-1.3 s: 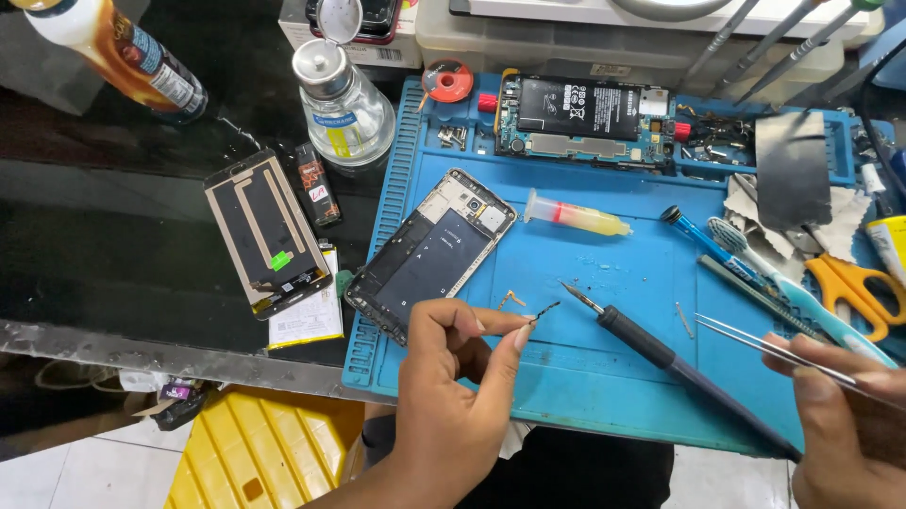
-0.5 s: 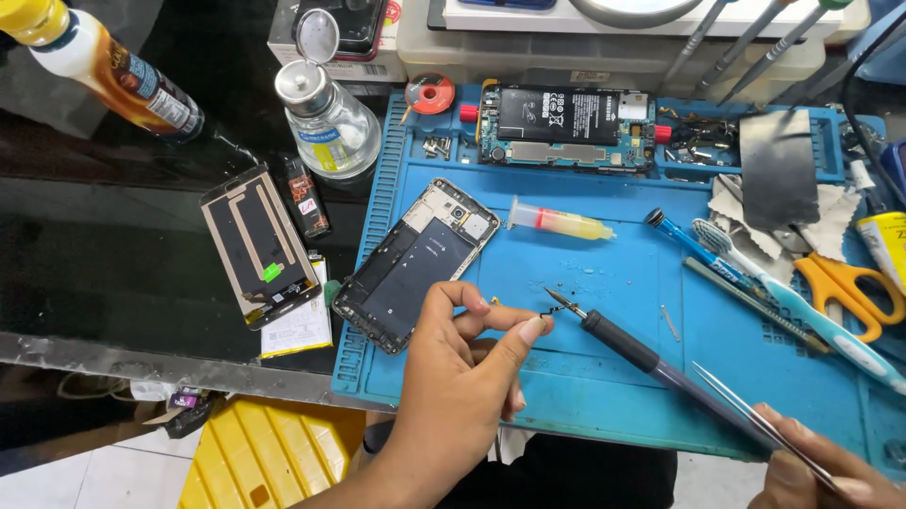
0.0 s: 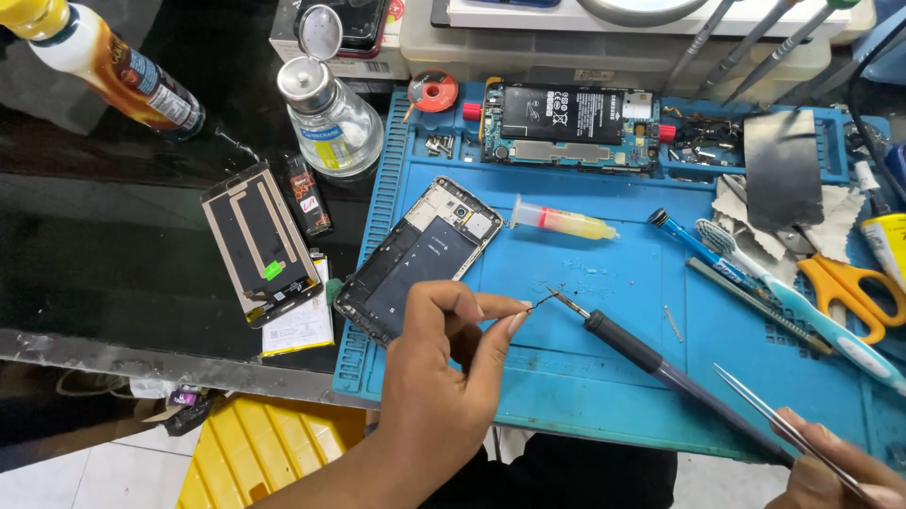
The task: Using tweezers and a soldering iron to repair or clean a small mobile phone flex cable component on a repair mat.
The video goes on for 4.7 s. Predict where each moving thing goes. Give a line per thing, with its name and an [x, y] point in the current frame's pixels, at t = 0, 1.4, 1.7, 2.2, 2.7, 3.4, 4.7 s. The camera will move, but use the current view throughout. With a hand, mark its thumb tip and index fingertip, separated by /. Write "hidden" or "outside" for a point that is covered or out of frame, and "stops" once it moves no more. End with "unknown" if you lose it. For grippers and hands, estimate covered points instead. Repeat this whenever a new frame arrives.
metal tweezers: [790, 431] [814, 447] [823, 457] hidden hidden [790, 350] [686, 260]
small black flex cable: [542, 301] hidden [636, 201] [615, 204] [598, 207] stops
left hand: [512, 328]/[476, 323] [573, 304]/[602, 292] [604, 199]/[615, 207] [545, 220]/[565, 226] [557, 188]/[571, 180] [480, 349]/[480, 333] [470, 347]/[479, 336]
right hand: [814, 432]/[772, 417] [838, 448]/[799, 425] [854, 457]/[809, 438] unknown

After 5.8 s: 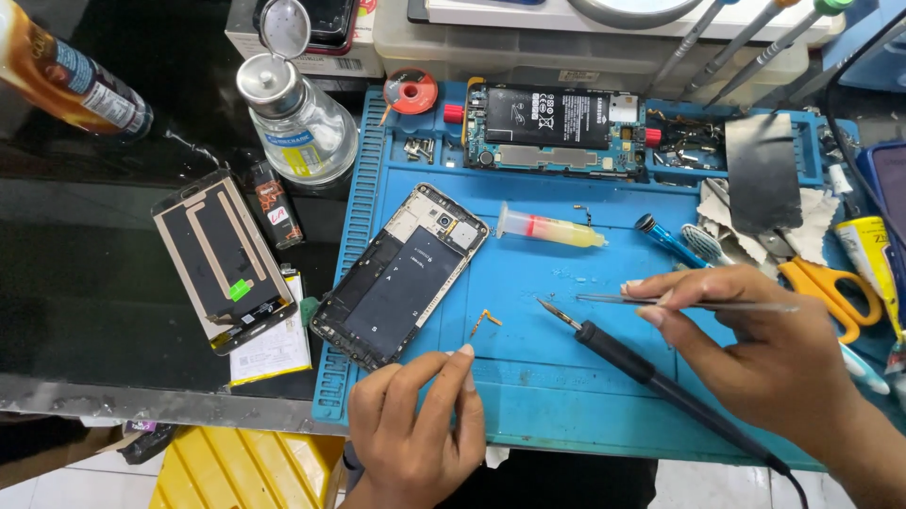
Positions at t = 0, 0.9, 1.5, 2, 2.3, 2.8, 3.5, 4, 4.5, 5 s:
metal tweezers: [687, 304] [739, 320] [848, 182] [873, 93] [804, 124] [844, 110] [824, 132] [833, 127] [735, 122] [743, 113]
tangled bunch of spare flex cables: [692, 143] [692, 143] [692, 143] [692, 143] [692, 143] [724, 139] [732, 137] [733, 135] [730, 137] [727, 138]
black rectangular sheet: [763, 173] [763, 173] [763, 173] [763, 173] [773, 181] [795, 184] stops
right hand: [656, 320]/[674, 308] [696, 329]/[719, 320] [823, 180]/[823, 164] [821, 119]/[817, 96] [782, 137]/[778, 123] [801, 128]/[803, 111] [791, 149]/[792, 133] [792, 142]/[789, 129] [697, 147]/[696, 131] [702, 136]/[703, 118]

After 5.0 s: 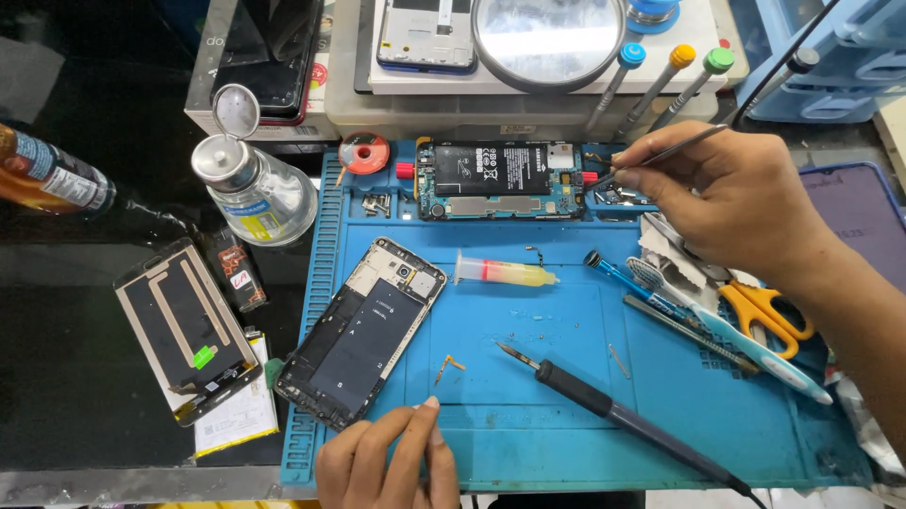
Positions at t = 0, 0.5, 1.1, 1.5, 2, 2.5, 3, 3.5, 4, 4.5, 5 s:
metal tweezers: [657, 158] [712, 143] [744, 146] [728, 138] [751, 157] [763, 136] [716, 157] [757, 137] [764, 117] [743, 127] [726, 144]
tangled bunch of spare flex cables: [654, 176] [652, 177] [652, 181] [649, 177] [652, 177] [652, 177] [652, 180] [667, 178] stops
black rectangular sheet: [717, 216] [717, 216] [717, 216] [717, 216] [744, 225] stops
right hand: [626, 179]/[624, 164] [687, 165]/[684, 149] [709, 170]/[710, 158] [699, 162]/[692, 151] [737, 171]/[732, 161] [732, 156]/[731, 142] [700, 178]/[689, 161] [729, 156]/[729, 143] [729, 133]/[737, 123] [706, 150]/[706, 138] [701, 164]/[699, 150]

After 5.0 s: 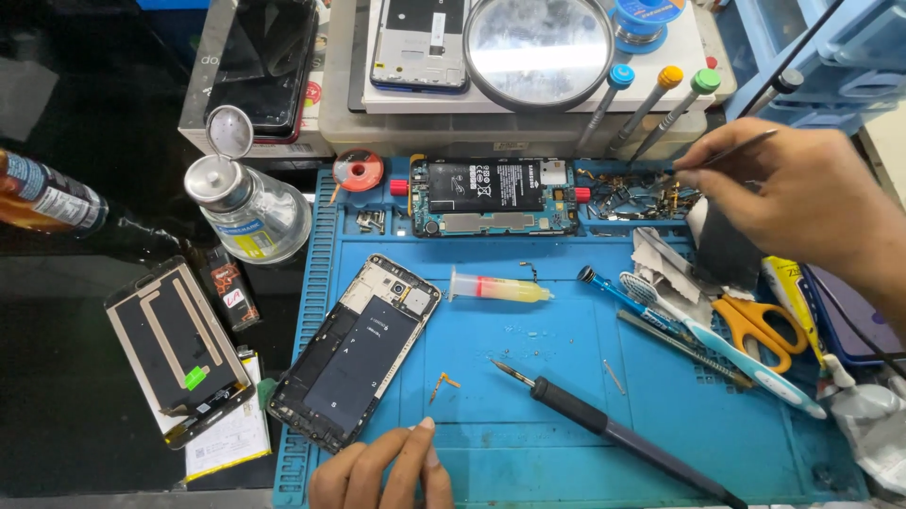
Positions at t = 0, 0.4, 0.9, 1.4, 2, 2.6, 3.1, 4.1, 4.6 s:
metal tweezers: [715, 160] [776, 130] [767, 132] [728, 166] [766, 138] [773, 147] [760, 129] [768, 155] [736, 164]
tangled bunch of spare flex cables: [661, 194] [666, 190] [665, 191] [664, 192] [654, 189] [646, 188] stops
right hand: [692, 179]/[689, 166] [735, 137]/[748, 133] [730, 141]/[741, 144] [701, 186]/[703, 176] [724, 162]/[733, 148] [743, 170]/[742, 161] [717, 152]/[733, 138] [736, 179]/[738, 167] [715, 184]/[711, 177]

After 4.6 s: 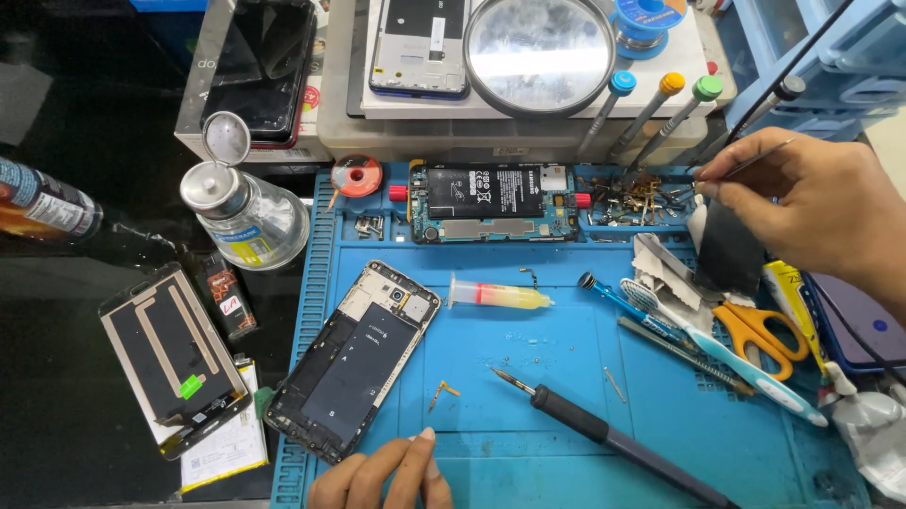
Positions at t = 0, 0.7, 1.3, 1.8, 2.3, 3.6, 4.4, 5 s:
metal tweezers: [736, 171] [800, 130] [798, 133] [728, 154] hidden [699, 161] [742, 161] [686, 169]
tangled bunch of spare flex cables: [640, 195] [634, 191] [630, 194] [630, 194] [624, 197] [662, 185] [688, 187] [663, 193]
right hand: [715, 191]/[712, 184] [750, 146]/[764, 135] [755, 148]/[763, 136] [704, 166]/[692, 155] [671, 206]/[629, 198] [681, 182]/[678, 180] [712, 180]/[695, 175] [673, 183]/[670, 192]

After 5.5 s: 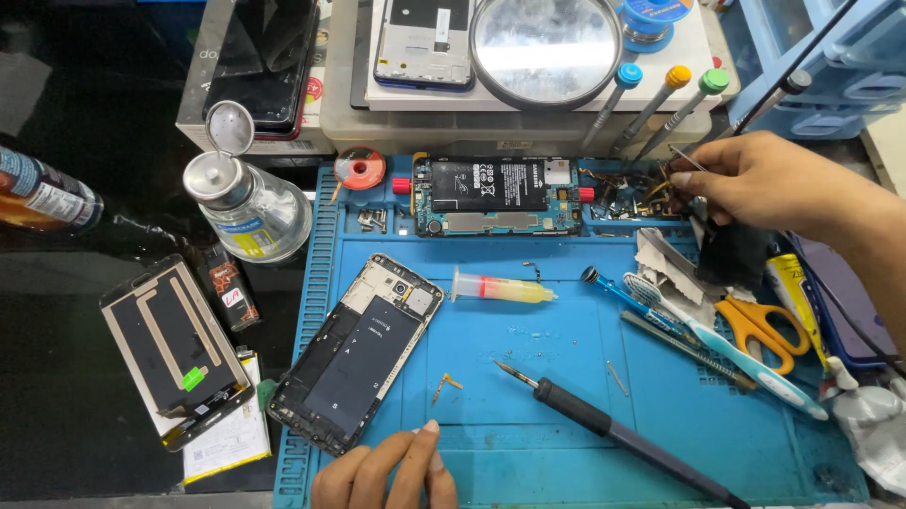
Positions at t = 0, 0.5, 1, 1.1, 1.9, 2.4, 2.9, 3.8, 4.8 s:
metal tweezers: [694, 164] [698, 165] [703, 176] [699, 176] [716, 158] [743, 146] [739, 138] [712, 372] [703, 399]
brown flex cable with black tab: hidden hidden hidden hidden hidden hidden hidden [614, 424] outside
tangled bunch of spare flex cables: [654, 191] [636, 193] stops
left hand: [428, 453]/[432, 429] [428, 452]/[431, 429] [429, 453]/[431, 428] [429, 452]/[431, 428] [429, 451]/[432, 427] [431, 450]/[432, 429] [429, 452]/[434, 427] [513, 490]/[498, 476] [563, 507]/[547, 502]
right hand: [676, 177]/[674, 200] [682, 181]/[673, 168] [685, 205]/[678, 168] [681, 209]/[678, 160] [699, 188]/[701, 145] [749, 164]/[742, 138] [729, 155]/[731, 132] [660, 399]/[681, 377] [664, 432]/[667, 413]

